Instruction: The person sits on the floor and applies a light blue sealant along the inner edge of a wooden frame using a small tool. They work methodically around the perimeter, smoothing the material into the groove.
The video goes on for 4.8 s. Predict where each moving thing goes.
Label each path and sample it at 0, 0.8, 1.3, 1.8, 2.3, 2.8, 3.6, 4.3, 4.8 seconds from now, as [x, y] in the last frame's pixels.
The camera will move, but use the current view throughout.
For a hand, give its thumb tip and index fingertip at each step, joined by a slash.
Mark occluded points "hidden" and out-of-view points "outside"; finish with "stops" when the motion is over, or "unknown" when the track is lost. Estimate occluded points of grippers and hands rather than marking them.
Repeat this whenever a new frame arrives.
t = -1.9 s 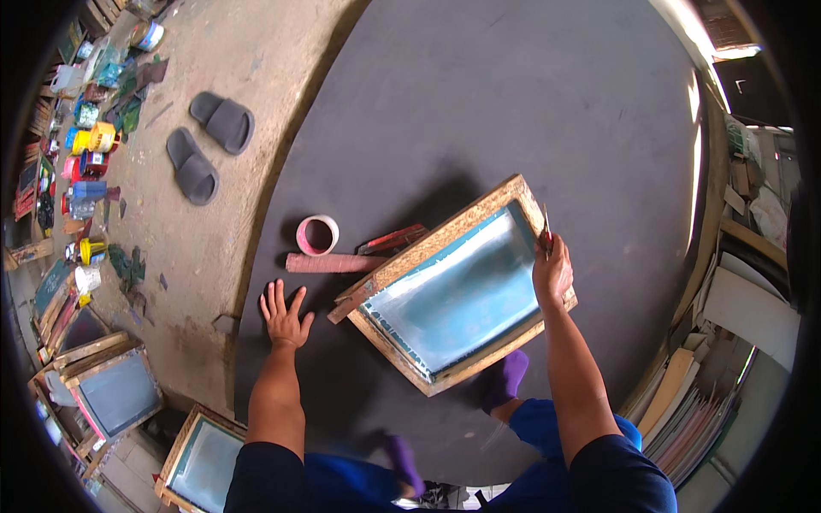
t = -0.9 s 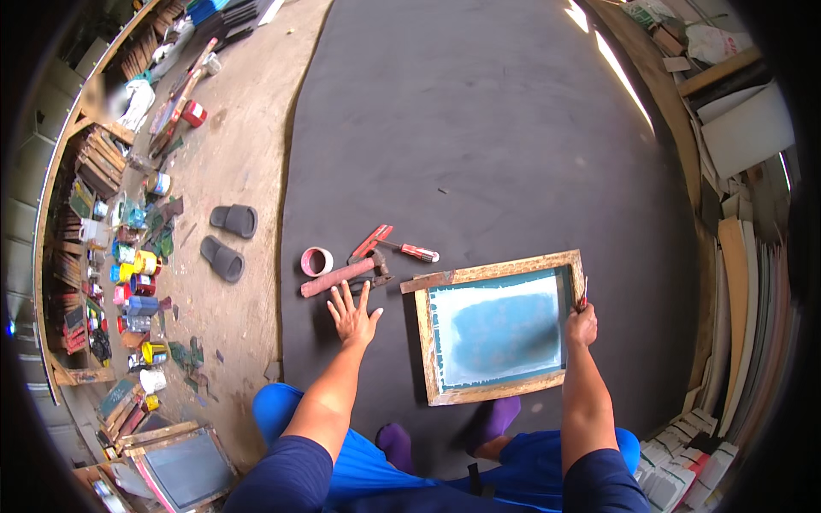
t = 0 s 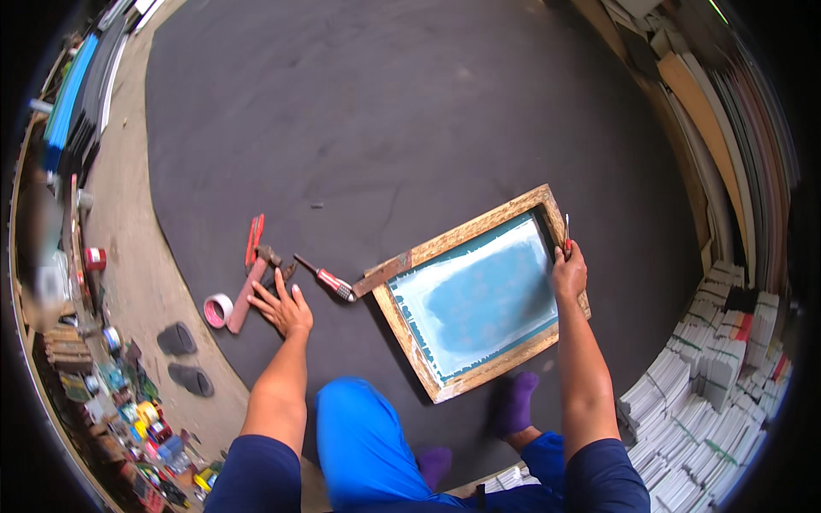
wooden screen-printing frame with blue mesh: [477, 296] [483, 289] [482, 306] [484, 331] [483, 340] [481, 332] [475, 347] stops
small thin red-handled screwdriver: [567, 240] [484, 331] [485, 341] [496, 366] [494, 374] [525, 347] [530, 292] [538, 289] [536, 288]
left hand: [293, 288]/[274, 270] [318, 259]/[299, 238] [399, 288]/[388, 253] [401, 313]/[405, 296] [409, 336]/[405, 300] [414, 297]/[430, 270] [444, 306]/[454, 275] [443, 305]/[460, 277] [442, 304]/[461, 276]
right hand: [558, 248]/[572, 241] [480, 343]/[490, 341] [484, 355]/[488, 349] [496, 380]/[500, 375] [491, 387]/[496, 382] [517, 359]/[522, 355] [525, 303]/[532, 290] [537, 299]/[541, 288] [538, 293]/[546, 277]

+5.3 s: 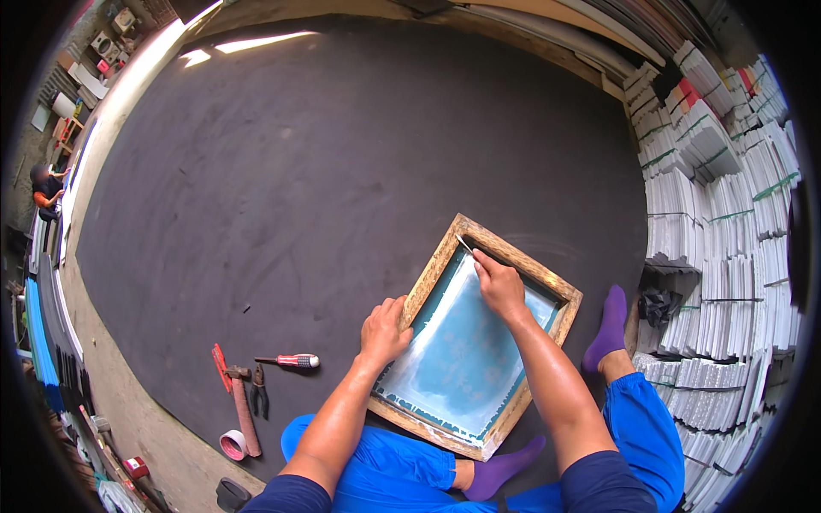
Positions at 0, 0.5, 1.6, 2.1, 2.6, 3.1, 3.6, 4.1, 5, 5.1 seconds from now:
right hand: [476, 262]/[477, 247] [483, 257]/[482, 246] [471, 261]/[471, 249] [483, 246]/[479, 235] [478, 266]/[478, 255] [477, 274]/[478, 264] [480, 267]/[482, 252] [481, 265]/[476, 252] [478, 261]/[473, 242] [481, 251]/[475, 234]

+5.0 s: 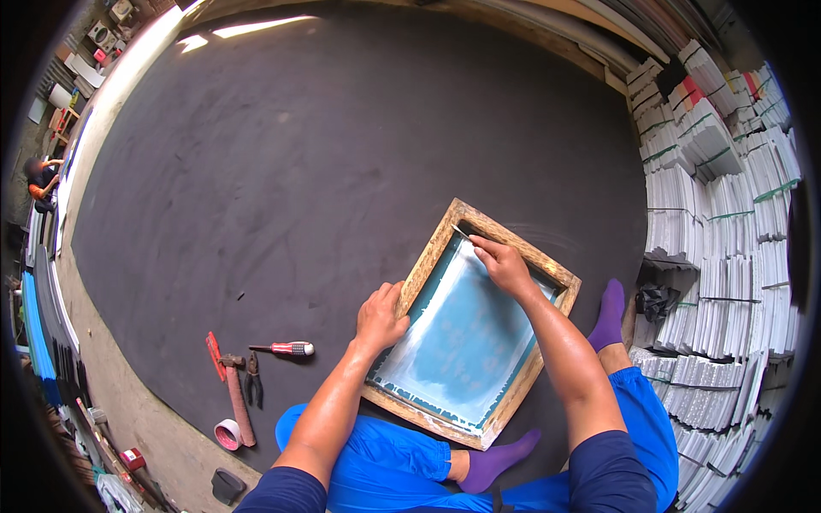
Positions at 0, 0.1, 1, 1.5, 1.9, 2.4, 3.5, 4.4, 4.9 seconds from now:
right hand: [476, 249]/[472, 230] [479, 239]/[474, 221] [478, 250]/[474, 234] [466, 266]/[465, 250] [467, 264]/[465, 246] [463, 262]/[462, 246] [467, 254]/[466, 241] [472, 247]/[470, 238] [473, 246]/[471, 234]

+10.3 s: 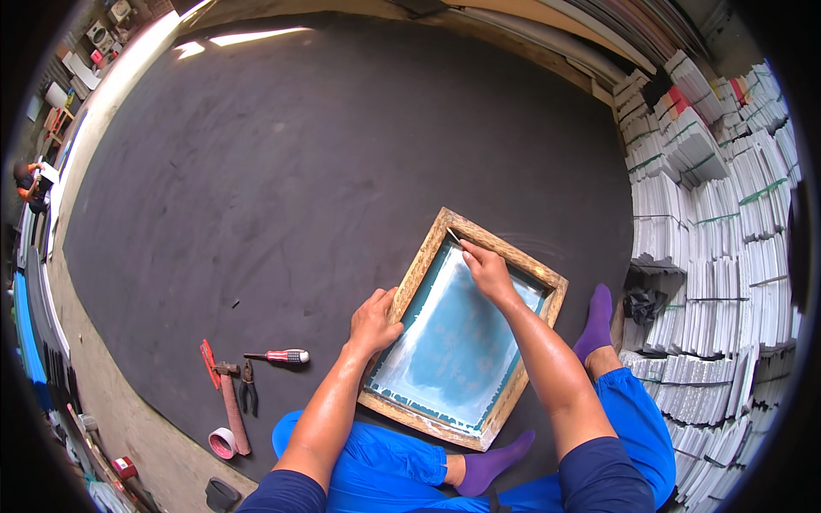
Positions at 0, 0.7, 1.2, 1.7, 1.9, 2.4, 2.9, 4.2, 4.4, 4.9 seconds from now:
right hand: [464, 254]/[460, 242] [464, 251]/[461, 238] [466, 235]/[463, 225] [465, 236]/[462, 226] [459, 237]/[459, 229] [464, 235]/[460, 226] stops

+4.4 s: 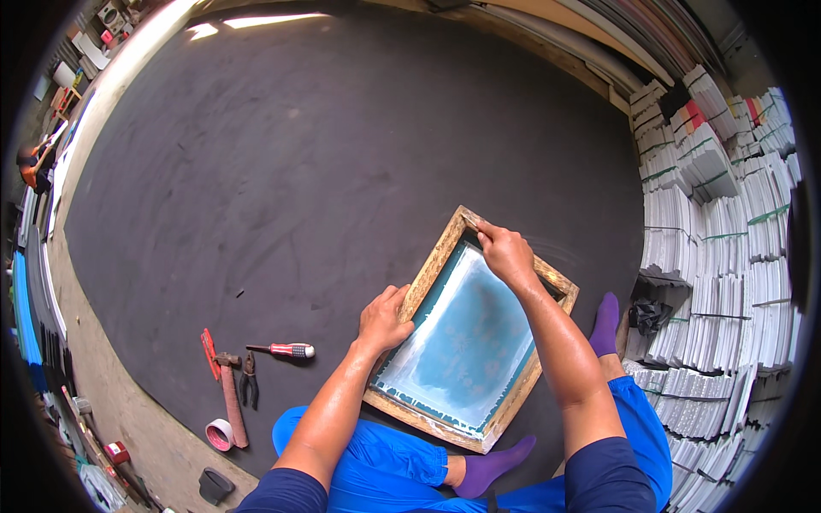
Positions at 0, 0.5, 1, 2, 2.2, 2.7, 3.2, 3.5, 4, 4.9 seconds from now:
small thin red-handled screwdriver: [478, 230] [479, 225] [475, 223] [469, 215] [474, 223] [475, 223] [469, 223] [473, 223] [475, 224] [485, 228]

